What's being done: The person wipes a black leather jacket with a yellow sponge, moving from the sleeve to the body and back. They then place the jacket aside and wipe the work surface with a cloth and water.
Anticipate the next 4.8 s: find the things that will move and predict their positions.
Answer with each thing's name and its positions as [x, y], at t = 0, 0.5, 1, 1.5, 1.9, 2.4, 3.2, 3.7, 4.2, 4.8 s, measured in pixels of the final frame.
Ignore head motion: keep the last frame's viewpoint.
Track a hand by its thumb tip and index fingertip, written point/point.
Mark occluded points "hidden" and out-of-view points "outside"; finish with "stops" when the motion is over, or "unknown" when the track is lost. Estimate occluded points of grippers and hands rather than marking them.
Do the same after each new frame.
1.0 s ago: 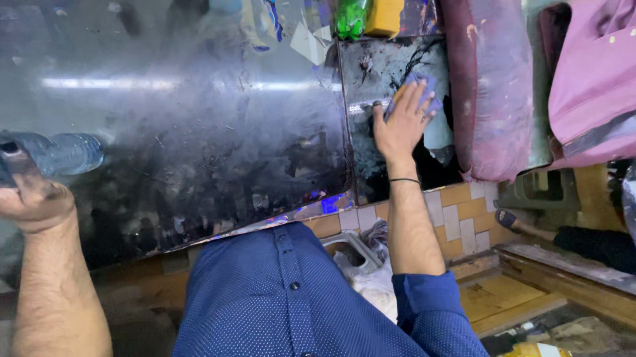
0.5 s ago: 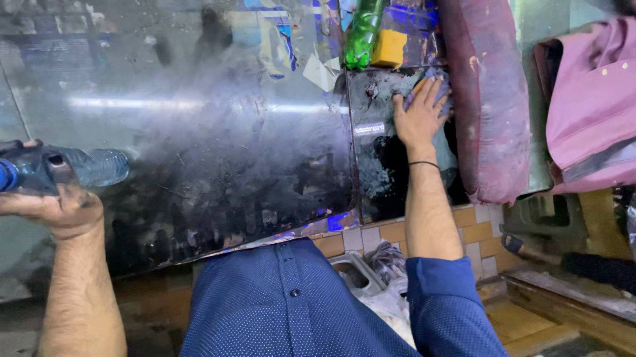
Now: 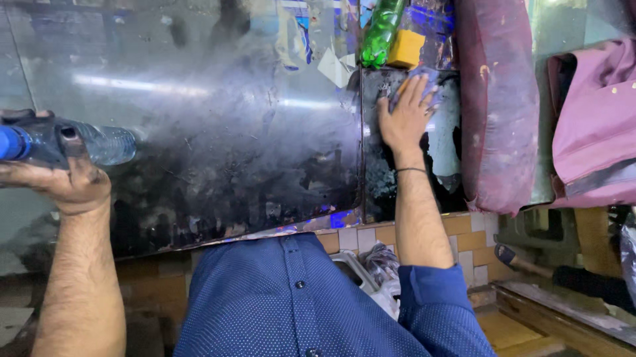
clear water bottle with blue cap: [68, 144] [57, 142] [72, 144] [57, 141] [69, 143] [77, 143] [63, 143] [142, 107] [262, 74] [134, 43]
small blue-purple wiping cloth: [418, 87] [375, 75] [396, 210] [402, 90] [439, 89] [438, 192] [382, 185] [405, 174] [320, 174] [314, 151]
left hand: [78, 148]/outside [72, 143]/outside [70, 150]/outside [76, 167]/outside [76, 167]/outside [82, 158]/outside [73, 147]/outside [155, 105]/[129, 53] [262, 82]/[294, 61] [151, 44]/[197, 20]
right hand: [378, 107]/[414, 81] [341, 101]/[371, 68] [365, 236]/[389, 204] [359, 116]/[396, 84] [402, 114]/[434, 86] [402, 194]/[440, 177] [361, 214]/[386, 181] [386, 191]/[395, 174] [288, 191]/[312, 173] [271, 154]/[316, 141]

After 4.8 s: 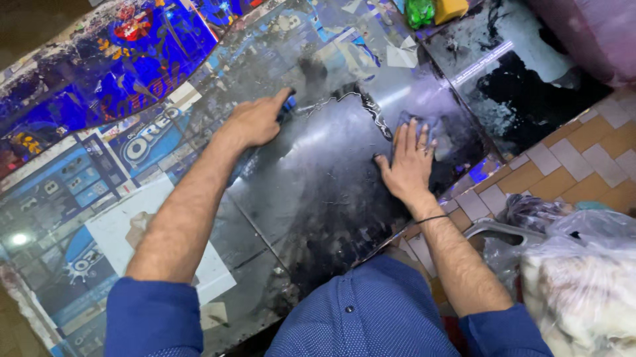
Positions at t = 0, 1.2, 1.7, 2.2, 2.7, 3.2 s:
clear water bottle with blue cap: [260, 131] outside outside outside [152, 354] [134, 353]
small blue-purple wiping cloth: [414, 131] [234, 169] [415, 119] [341, 85] [400, 192] [267, 196]
left hand: [271, 124]/[287, 90] outside outside outside [170, 356]/outside [135, 341]/outside
right hand: [379, 155]/[410, 122] [239, 215]/[231, 175] [393, 153]/[407, 116] [323, 126]/[331, 84] [394, 229]/[394, 190] [265, 248]/[263, 202]

